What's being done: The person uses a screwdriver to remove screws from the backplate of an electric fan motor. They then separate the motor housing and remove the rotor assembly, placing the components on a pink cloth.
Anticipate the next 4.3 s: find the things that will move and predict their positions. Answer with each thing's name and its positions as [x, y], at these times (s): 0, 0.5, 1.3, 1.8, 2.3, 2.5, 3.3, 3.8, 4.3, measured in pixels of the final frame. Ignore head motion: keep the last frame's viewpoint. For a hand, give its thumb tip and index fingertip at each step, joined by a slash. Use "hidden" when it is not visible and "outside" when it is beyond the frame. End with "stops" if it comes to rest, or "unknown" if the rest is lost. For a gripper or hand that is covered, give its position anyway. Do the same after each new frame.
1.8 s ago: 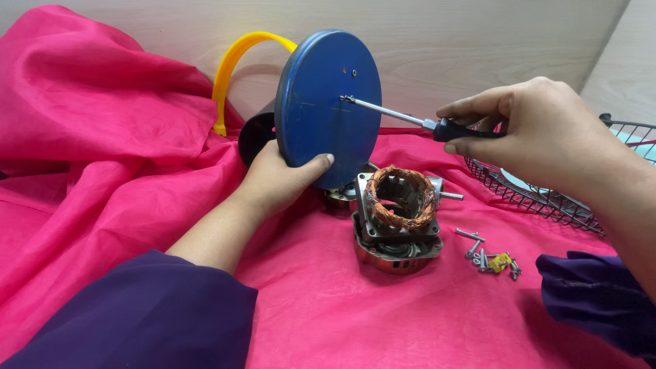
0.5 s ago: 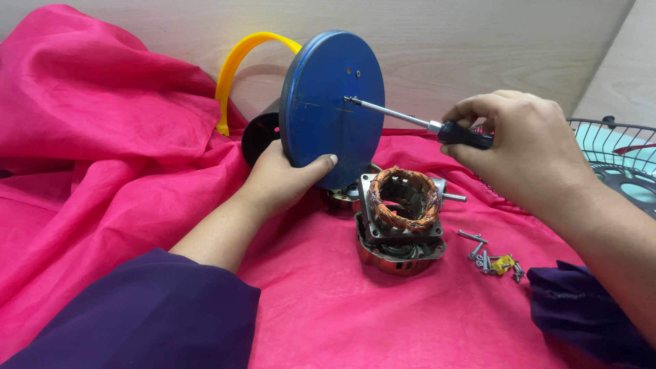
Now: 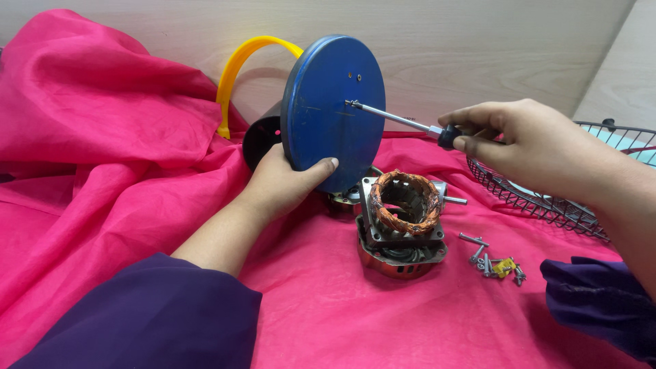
black-handled screwdriver: [447, 135] [442, 139] [446, 133] [445, 144] [445, 142] [439, 151] [450, 148] [457, 135] [452, 135]
right hand: [458, 145]/[448, 124] [436, 159]/[442, 127] [448, 151]/[455, 123] [452, 162]/[449, 127] [441, 154]/[437, 132] [439, 158]/[428, 138] [460, 149]/[446, 142] [466, 133]/[454, 130] [461, 151]/[446, 125]

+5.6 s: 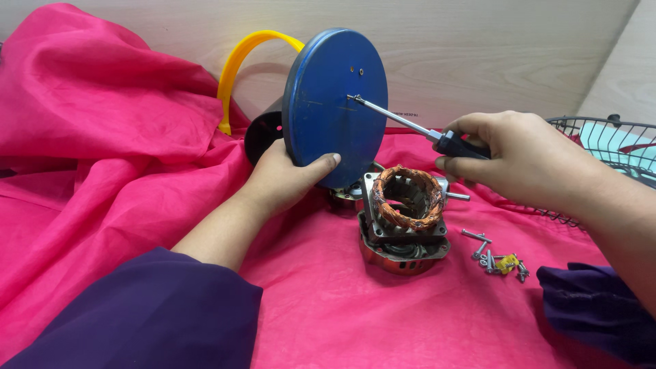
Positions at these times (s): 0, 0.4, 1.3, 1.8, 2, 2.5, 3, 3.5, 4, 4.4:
black-handled screwdriver: [446, 142] [452, 134] [455, 128] [450, 136] [455, 129] [451, 136] [443, 150] [445, 139] [455, 123] [451, 134]
right hand: [446, 167]/[458, 152] [460, 142]/[447, 125] [460, 146]/[464, 119] [456, 136]/[451, 133] [464, 140]/[456, 118] [445, 155]/[451, 121] [449, 169]/[440, 135] [443, 146]/[434, 128] [459, 142]/[455, 110] [456, 140]/[444, 121]

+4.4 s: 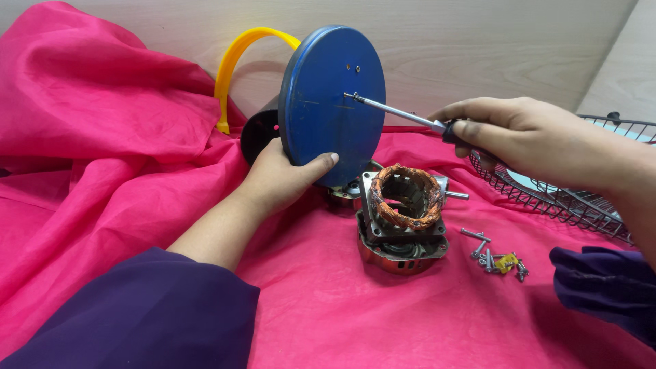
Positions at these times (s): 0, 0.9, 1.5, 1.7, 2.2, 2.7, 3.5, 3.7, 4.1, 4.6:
right hand: [455, 137]/[443, 119] [449, 152]/[446, 121] [459, 144]/[452, 109] [462, 151]/[454, 120] [471, 156]/[451, 118] [456, 150]/[442, 128] [452, 149]/[452, 129] [461, 134]/[441, 119] [454, 150]/[461, 118] [461, 145]/[453, 120]

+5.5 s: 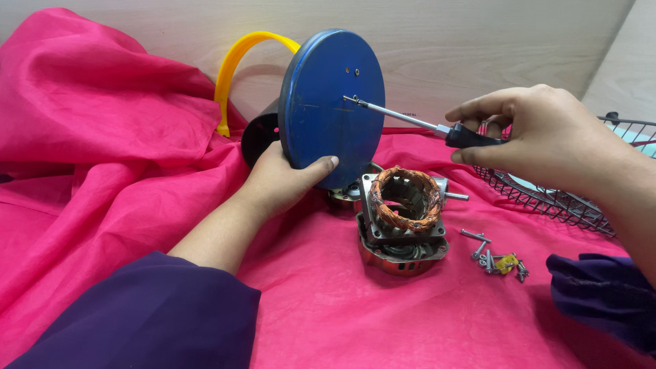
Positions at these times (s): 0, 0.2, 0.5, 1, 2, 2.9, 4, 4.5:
black-handled screwdriver: [454, 135] [455, 131] [455, 133] [456, 134] [459, 132] [456, 131] [367, 93] [383, 86]
right hand: [467, 156]/[462, 124] [456, 153]/[457, 120] [459, 141]/[450, 123] [460, 150]/[459, 123] [468, 155]/[447, 114] [461, 152]/[457, 121] [343, 111]/[347, 95] [359, 107]/[358, 102]

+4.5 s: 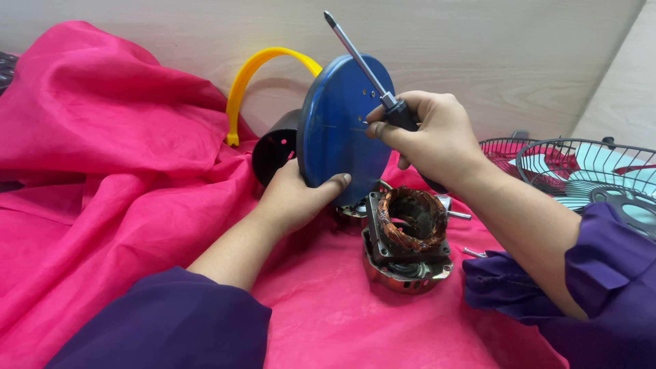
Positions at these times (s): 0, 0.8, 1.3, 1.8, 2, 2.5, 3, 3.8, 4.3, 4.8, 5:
black-handled screwdriver: [396, 110] [460, 186] [465, 195] [458, 154] [459, 148] [460, 147] [458, 147] [454, 147] [452, 148] [448, 133] [448, 139]
small silver screw: [364, 126] [421, 199] [454, 242] stops
right hand: [372, 129]/[371, 123] [449, 222]/[452, 218] [461, 220]/[460, 210] [475, 161]/[459, 157] [473, 157]/[459, 153] [476, 156]/[459, 149] [480, 151]/[464, 152] [477, 146]/[460, 151] [445, 169]/[451, 142] [481, 125]/[447, 123] [474, 137]/[451, 136]

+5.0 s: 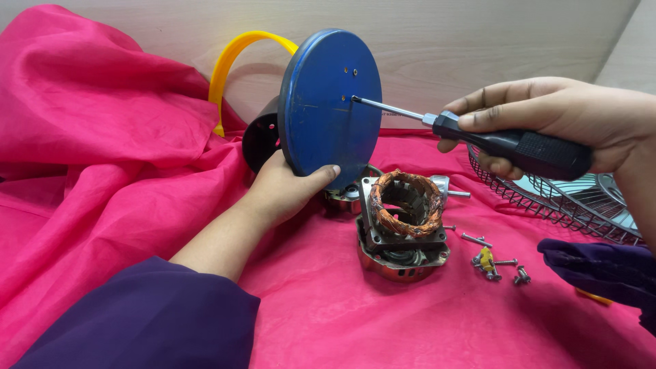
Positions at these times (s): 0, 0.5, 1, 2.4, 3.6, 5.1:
right hand: [469, 120]/[446, 121] [457, 157]/[453, 117] [462, 135]/[452, 132] [470, 132]/[453, 125] [468, 133]/[461, 117] [476, 149]/[448, 128]

